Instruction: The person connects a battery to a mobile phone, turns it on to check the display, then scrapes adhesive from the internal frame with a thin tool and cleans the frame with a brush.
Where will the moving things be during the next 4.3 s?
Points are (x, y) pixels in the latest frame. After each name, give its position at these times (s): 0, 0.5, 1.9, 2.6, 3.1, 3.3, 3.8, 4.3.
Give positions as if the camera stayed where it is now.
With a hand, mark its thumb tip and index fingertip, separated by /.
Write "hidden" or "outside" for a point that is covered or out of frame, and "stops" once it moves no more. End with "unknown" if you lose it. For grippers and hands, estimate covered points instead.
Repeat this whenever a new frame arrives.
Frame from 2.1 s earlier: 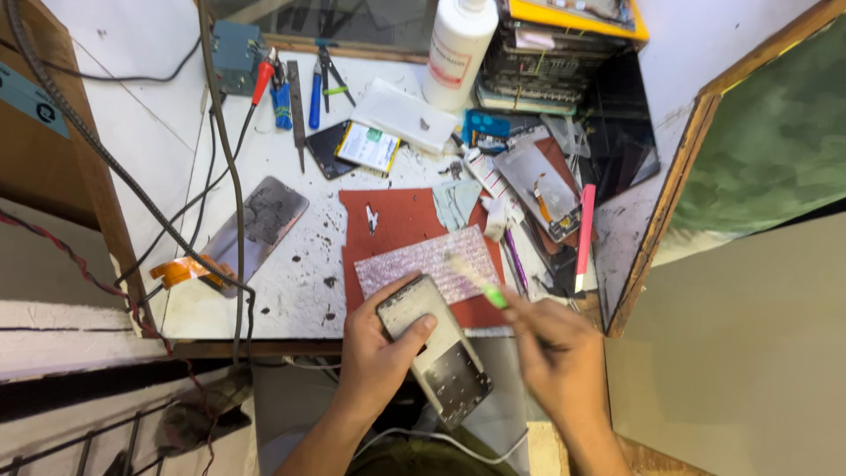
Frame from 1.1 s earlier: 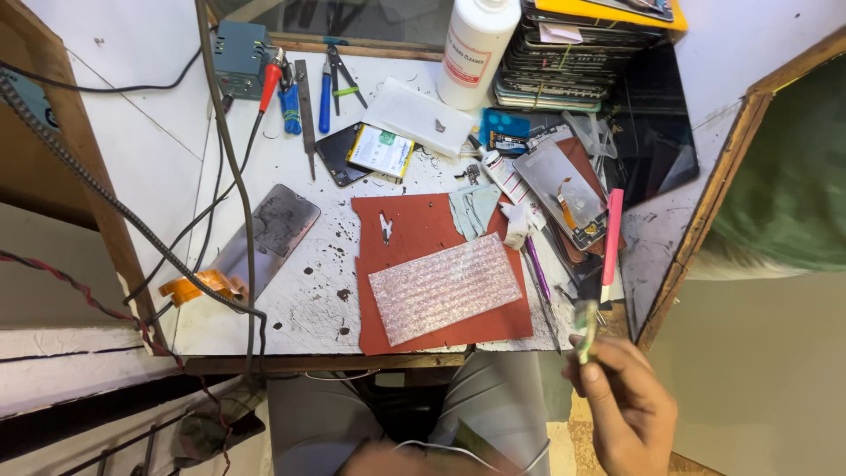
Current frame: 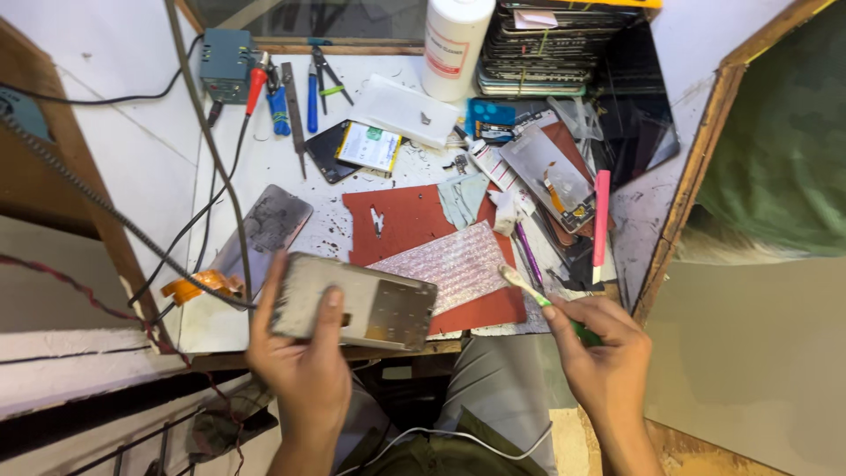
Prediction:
silver and black phone frame: (354, 305) (384, 297) (389, 301) (354, 272) (351, 291) (361, 298) (362, 299) (373, 296)
green and white toothbrush: (551, 309) (496, 308) (446, 399) (463, 379) (566, 255) (561, 217) (531, 206) (531, 206)
pink utility knife: (600, 225) (600, 225) (600, 225) (600, 225) (600, 225) (600, 225) (621, 216) (507, 389)
left hand: (329, 295)/(279, 257) (360, 291)/(310, 253) (346, 289)/(422, 277) (306, 278)/(375, 241) (292, 297)/(350, 249) (306, 295)/(372, 257) (310, 294)/(378, 264) (331, 287)/(397, 267)
right hand: (549, 309)/(555, 297) (503, 319)/(506, 306) (457, 407)/(449, 392) (470, 389)/(459, 371) (572, 280)/(573, 251) (569, 248)/(573, 214) (607, 240)/(619, 231) (495, 369)/(501, 366)

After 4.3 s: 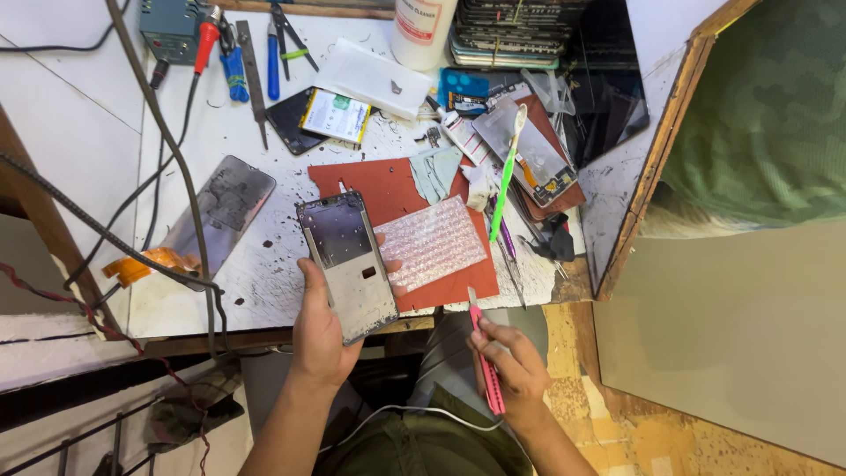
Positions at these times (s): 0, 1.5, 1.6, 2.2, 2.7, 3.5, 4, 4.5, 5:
silver and black phone frame: (346, 267) (379, 345) (378, 344) (378, 343) (376, 342) (382, 346) (391, 333) (399, 332) (404, 337)
pink utility knife: (485, 357) (385, 242) (382, 239) (372, 234) (318, 306) (302, 328) (399, 258) (376, 279) (366, 286)
left hand: (300, 258)/(372, 237) (371, 275)/(423, 282) (369, 272)/(423, 287) (368, 271)/(421, 289) (361, 273)/(411, 266) (367, 278)/(410, 262) (364, 287)/(396, 252) (347, 286)/(390, 256) (352, 295)/(402, 266)
right hand: (472, 340)/(477, 336) (407, 278)/(413, 262) (408, 276)/(414, 260) (404, 275)/(412, 259) (388, 308)/(386, 295) (381, 313)/(383, 296) (435, 275)/(446, 262) (404, 299)/(419, 283) (393, 306)/(405, 291)

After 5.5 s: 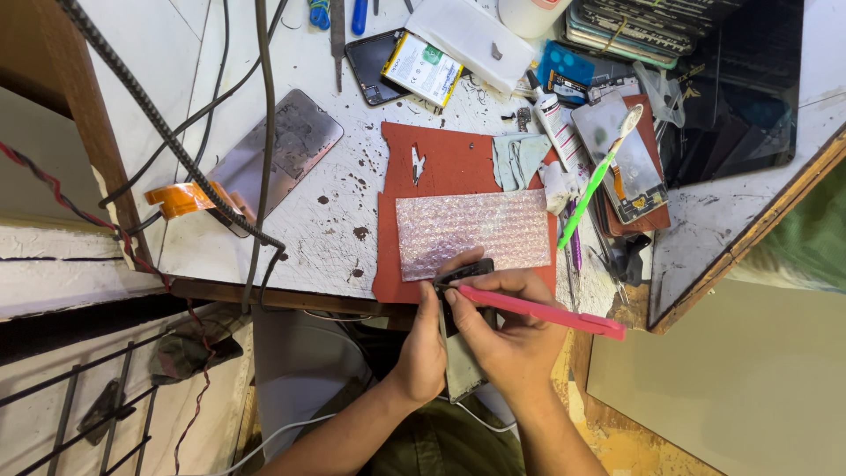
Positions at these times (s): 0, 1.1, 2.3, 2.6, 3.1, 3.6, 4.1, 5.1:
silver and black phone frame: (464, 331) (473, 320) (476, 320) (471, 323) (472, 326) (475, 327) (479, 329) (490, 319)
pink utility knife: (538, 309) (515, 386) (516, 393) (567, 329) (567, 322) (576, 307) (593, 297) (591, 326)
left hand: (422, 279)/(478, 258) (427, 296)/(485, 264) (431, 300)/(485, 264) (439, 301)/(487, 266) (440, 300)/(485, 265) (438, 299)/(483, 262) (436, 301)/(482, 262) (447, 289)/(465, 245)
right hand: (456, 298)/(476, 286) (451, 311)/(480, 312) (454, 317)/(482, 321) (480, 297)/(508, 292) (486, 285)/(511, 286) (496, 278)/(523, 279) (518, 271)/(543, 273) (531, 339)/(535, 326)

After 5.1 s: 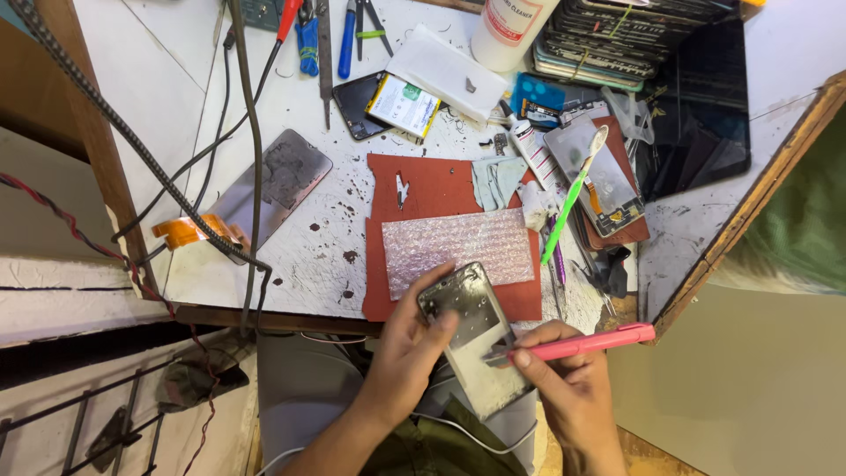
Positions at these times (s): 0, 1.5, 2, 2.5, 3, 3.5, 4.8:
silver and black phone frame: (476, 340) (455, 325) (451, 325) (449, 324) (459, 322) stops
pink utility knife: (578, 345) (499, 272) (460, 322) (479, 284) (528, 292) (517, 270) (508, 258)
left hand: (433, 311)/(450, 270) (442, 296)/(440, 274) (434, 304)/(430, 262) (431, 302)/(421, 239) (444, 302)/(425, 251) (441, 299)/(432, 268) (441, 303)/(433, 266)
right hand: (521, 359)/(524, 347) (432, 287)/(446, 278) (414, 296)/(407, 276) (425, 285)/(436, 282) (469, 282)/(482, 271) (449, 275)/(463, 264) (444, 265)/(456, 253)

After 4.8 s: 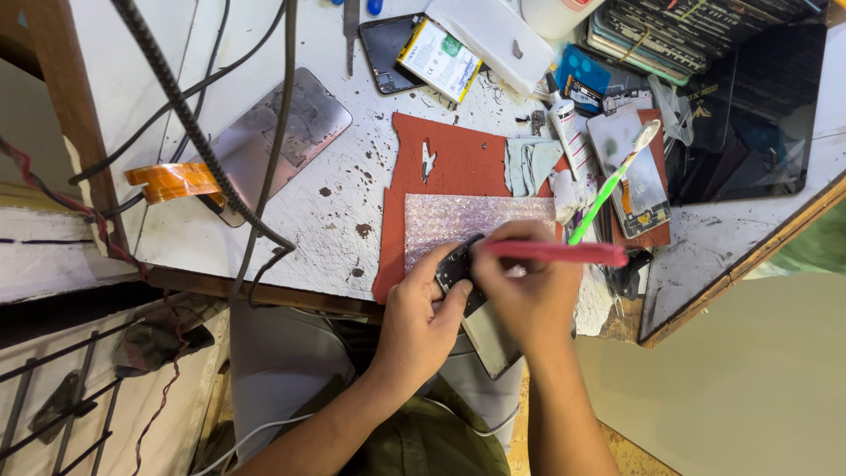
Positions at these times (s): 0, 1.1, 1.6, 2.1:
silver and black phone frame: (480, 307) (490, 268) stops
pink utility knife: (551, 251) (611, 291) (528, 268) (532, 265)
left hand: (464, 287)/(458, 246) (457, 279)/(439, 249) (458, 271)/(444, 232) (460, 275)/(447, 235)
right hand: (477, 248)/(492, 237) (537, 268)/(545, 256) (461, 262)/(472, 247) (459, 256)/(473, 246)

